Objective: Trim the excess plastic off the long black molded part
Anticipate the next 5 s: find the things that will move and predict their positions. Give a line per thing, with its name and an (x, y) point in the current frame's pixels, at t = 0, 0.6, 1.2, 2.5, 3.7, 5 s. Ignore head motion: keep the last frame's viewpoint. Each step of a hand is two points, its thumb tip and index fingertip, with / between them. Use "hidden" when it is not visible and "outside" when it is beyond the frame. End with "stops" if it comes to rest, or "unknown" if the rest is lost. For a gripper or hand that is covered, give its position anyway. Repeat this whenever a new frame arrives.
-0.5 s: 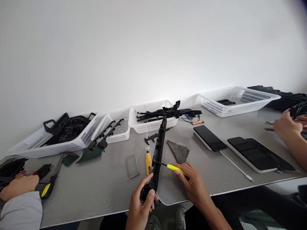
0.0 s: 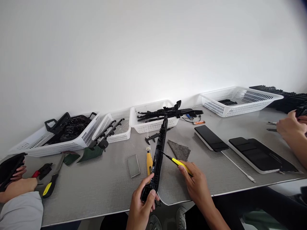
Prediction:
long black molded plastic part: (158, 160) (158, 160) (158, 161) (151, 178) (147, 176) (148, 177)
yellow-handled deburring tool: (179, 164) (178, 167) (178, 171) (174, 184) (174, 184) (175, 182)
left hand: (154, 186)/(152, 175) (150, 184)/(149, 173) (147, 185)/(149, 172) (147, 186)/(144, 168) (149, 189)/(145, 174) (148, 186)/(146, 173)
right hand: (179, 165)/(175, 162) (178, 168)/(174, 165) (176, 171)/(175, 171) (171, 184)/(171, 186) (172, 183)/(172, 186) (173, 180)/(172, 182)

